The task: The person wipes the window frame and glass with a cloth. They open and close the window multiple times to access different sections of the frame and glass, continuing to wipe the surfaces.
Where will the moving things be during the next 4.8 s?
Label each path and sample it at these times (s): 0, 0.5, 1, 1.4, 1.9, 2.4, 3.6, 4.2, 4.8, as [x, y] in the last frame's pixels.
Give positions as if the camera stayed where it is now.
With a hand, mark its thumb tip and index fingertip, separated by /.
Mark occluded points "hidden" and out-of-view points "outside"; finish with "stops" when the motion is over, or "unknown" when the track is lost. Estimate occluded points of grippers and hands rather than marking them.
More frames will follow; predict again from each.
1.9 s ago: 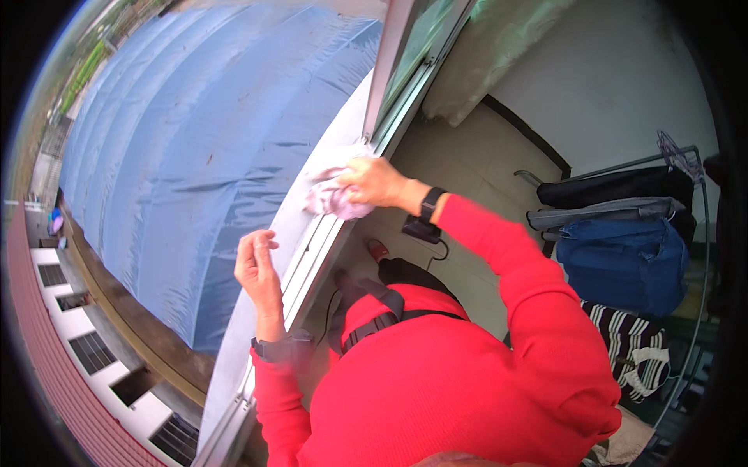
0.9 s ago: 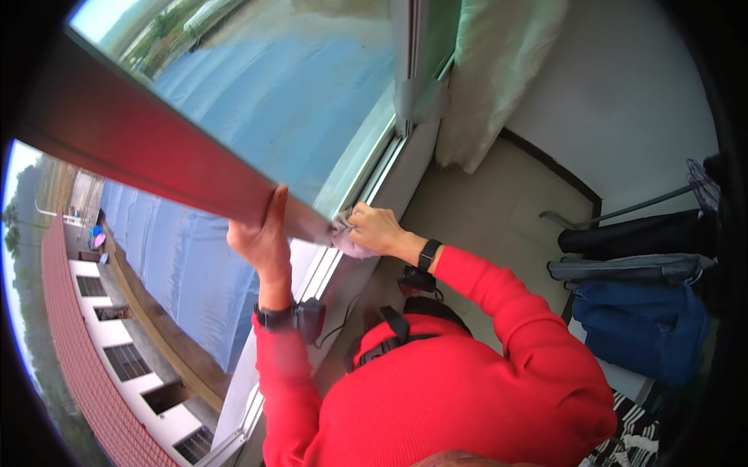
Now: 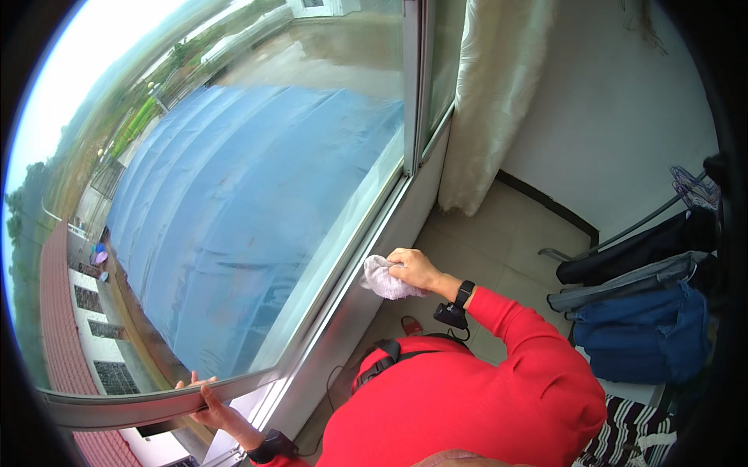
pale pink cloth: [386, 278] [387, 277] [387, 223] [390, 115] [297, 325] [390, 192] [277, 395] [357, 251] [255, 304]
sliding window pane with plain metal frame: [240, 193] [235, 208] [232, 205] [252, 227] [252, 232] [247, 232] [205, 300] [212, 289] [254, 216]
left hand: [199, 383]/[176, 379] [183, 425]/[175, 428] [182, 429]/[170, 434] [182, 435]/[172, 441] [182, 431]/[178, 432] [182, 425]/[179, 426] [195, 413]/[183, 414] [201, 405]/[182, 393] [187, 331]/[203, 276]
right hand: [390, 271]/[386, 263] [393, 269]/[389, 261] [396, 206]/[391, 199] [379, 134]/[386, 115] [302, 334]/[291, 329] [380, 192]/[390, 180] [286, 401]/[275, 406] [362, 239]/[358, 228] [270, 311]/[269, 284]

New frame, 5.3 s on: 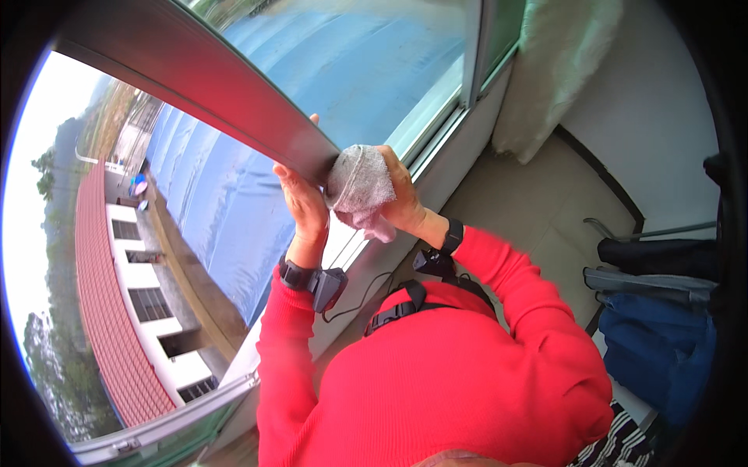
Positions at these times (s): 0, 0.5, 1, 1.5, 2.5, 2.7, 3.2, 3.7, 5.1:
pale pink cloth: [360, 187] [466, 185] [521, 197] [526, 192] [516, 192] [509, 192] [516, 201] [502, 198] [503, 210]
sliding window pane with plain metal frame: [345, 64] outside outside outside [513, 22] stops
sliding window pane with latch handle: [497, 35] [497, 35] [497, 35] [497, 35] outside outside outside outside [419, 11]
left hand: [270, 169]/[291, 120] [376, 59]/[396, 48] [434, 11]/[441, 10] [445, 5]/outside outside outside outside outside [415, 78]/[396, 76]
right hand: [356, 190]/[366, 159] [471, 175]/[461, 156] [542, 190]/[527, 175] [542, 184]/[534, 171] [533, 178]/[522, 169] [525, 180]/[514, 171] [534, 192]/[523, 180] [517, 188]/[507, 178] [523, 199]/[510, 188]

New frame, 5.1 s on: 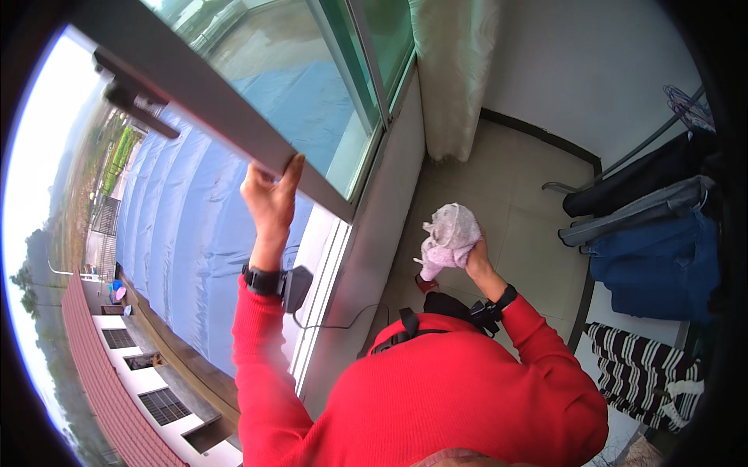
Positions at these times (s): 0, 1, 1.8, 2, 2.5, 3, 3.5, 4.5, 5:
pale pink cloth: [449, 238] [400, 276] [396, 271] [405, 226] [371, 205] [302, 418] [326, 300] [293, 415] hidden
sliding window pane with latch handle: [280, 76] [201, 218] [220, 272] [230, 275] [245, 281] [221, 378] [202, 410] [164, 363] [131, 317]
left hand: [298, 155]/[281, 159] [233, 391]/[222, 383] [227, 458]/[216, 442] [226, 466]/[211, 450] outside/[212, 456] outside/[218, 450] outside/[215, 447] [239, 463]/[230, 422] [236, 438]/[237, 411]
right hand: [465, 220]/[449, 212] [411, 250]/[393, 249] [403, 244]/[387, 241] [409, 212]/[397, 204] [369, 205]/[360, 194] [298, 428]/[299, 422] [325, 308]/[308, 321] [298, 432]/[299, 427] unknown

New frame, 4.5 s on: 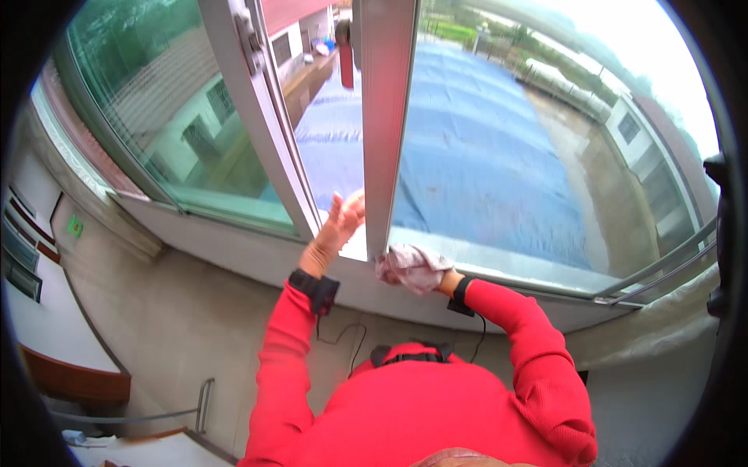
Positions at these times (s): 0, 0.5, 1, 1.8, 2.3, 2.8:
pale pink cloth: [411, 267] outside outside outside [280, 27] [358, 250]
sliding window pane with latch handle: [520, 146] [539, 119] [568, 88] [584, 106] [533, 149] [512, 158]
left hand: [332, 193]/[374, 187] [349, 191]/[381, 196] [346, 190]/[382, 194] [342, 198]/[380, 212] [340, 206]/[374, 197] [300, 263]/[327, 262]
right hand: [388, 273]/[384, 272] outside [374, 18]/outside outside [299, 42]/[233, 23] [348, 266]/[343, 254]

